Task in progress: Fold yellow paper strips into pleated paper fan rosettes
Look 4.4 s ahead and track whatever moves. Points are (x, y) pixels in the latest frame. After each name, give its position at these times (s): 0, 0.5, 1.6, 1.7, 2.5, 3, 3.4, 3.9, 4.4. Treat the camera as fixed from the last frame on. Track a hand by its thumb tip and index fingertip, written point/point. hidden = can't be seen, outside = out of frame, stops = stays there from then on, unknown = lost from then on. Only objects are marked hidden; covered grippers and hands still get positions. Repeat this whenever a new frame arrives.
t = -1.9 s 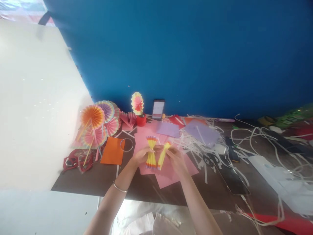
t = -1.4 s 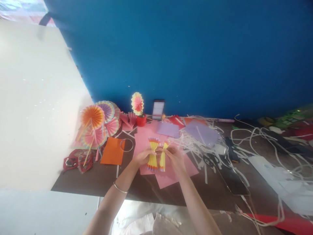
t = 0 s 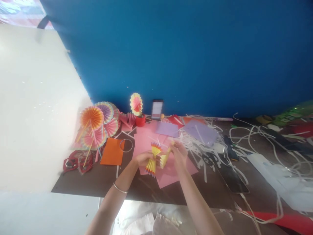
yellow pleated paper with orange and purple edges: (165, 157) (167, 155) hidden hidden (165, 166) stops
left hand: (155, 161)/(161, 157) (156, 161)/(163, 160) (153, 154)/(156, 154) (155, 154)/(156, 154) (158, 153)/(160, 155) (159, 151)/(160, 152) (160, 154)/(162, 154) (161, 155)/(162, 155) (161, 157)/(162, 155)

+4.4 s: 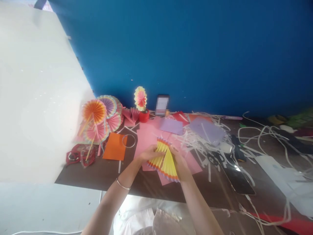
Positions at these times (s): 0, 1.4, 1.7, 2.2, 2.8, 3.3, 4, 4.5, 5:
yellow pleated paper with orange and purple edges: (169, 163) (167, 153) (167, 153) (167, 154) (167, 154) (167, 153) (167, 154) (167, 153) (165, 152)
left hand: (165, 154)/(166, 152) (162, 148)/(160, 150) (162, 148)/(161, 149) (162, 149)/(160, 150) (162, 149)/(160, 151) (164, 152)/(162, 151) (164, 151)/(161, 151) (164, 150)/(162, 150) (164, 148)/(162, 149)
right hand: (171, 147)/(164, 145) (163, 152)/(164, 145) (164, 154)/(164, 143) (163, 155)/(164, 143) (163, 155)/(165, 143) (164, 155)/(164, 144) (166, 154)/(164, 144) (165, 154)/(167, 144) (161, 155)/(162, 143)

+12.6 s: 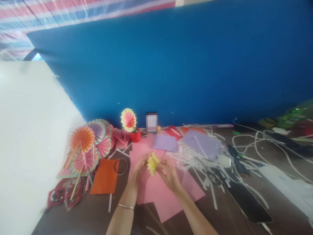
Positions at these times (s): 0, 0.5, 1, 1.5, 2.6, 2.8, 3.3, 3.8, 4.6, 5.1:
yellow pleated paper with orange and purple edges: (152, 164) (153, 162) (156, 159) (156, 159) (159, 160) (159, 158) (159, 159) (160, 158) (157, 159) (157, 157)
yellow pleated paper with orange and purple edges: (155, 162) (156, 161) (158, 158) (158, 159) (161, 160) (161, 158) (161, 158) (161, 158) (159, 159) (160, 156)
right hand: (157, 168)/(155, 166) (158, 165)/(156, 165) (161, 162)/(160, 164) (160, 162)/(160, 165) (163, 161)/(164, 161) (163, 161)/(164, 157) (164, 160)/(163, 157) (165, 159)/(164, 159) (164, 160)/(164, 166) (162, 160)/(161, 164)

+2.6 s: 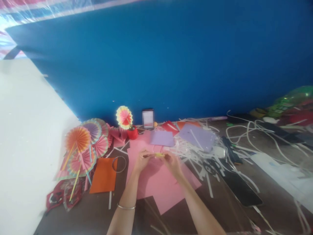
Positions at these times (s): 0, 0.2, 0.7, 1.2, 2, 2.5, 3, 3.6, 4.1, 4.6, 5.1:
left hand: (154, 155)/(155, 154) (153, 154)/(154, 153) (153, 154)/(153, 153) (153, 154)/(152, 153) (150, 152)/(147, 150) (157, 155)/(154, 147) (159, 159)/(158, 155) (152, 152)/(146, 145) (153, 152)/(153, 150) (153, 150)/(151, 155) (157, 155)/(156, 157)
right hand: (161, 156)/(161, 156) (161, 156)/(161, 152) (162, 155)/(161, 152) (163, 154)/(162, 153) (161, 155)/(162, 160) (160, 155)/(159, 159) (160, 157)/(160, 149) (157, 162)/(159, 151) (163, 155)/(165, 154) (160, 164)/(154, 160) (159, 163)/(153, 159)

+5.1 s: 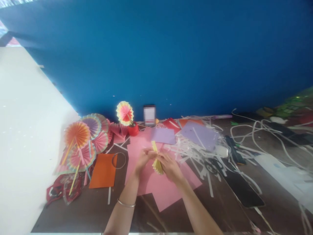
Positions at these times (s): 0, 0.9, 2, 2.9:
left hand: (157, 153)/(157, 155) (155, 150)/(153, 153) (160, 164)/(156, 145) (154, 153)/(152, 150)
right hand: (160, 161)/(153, 157) (157, 160)/(153, 154) (162, 156)/(159, 154) (160, 156)/(160, 157)

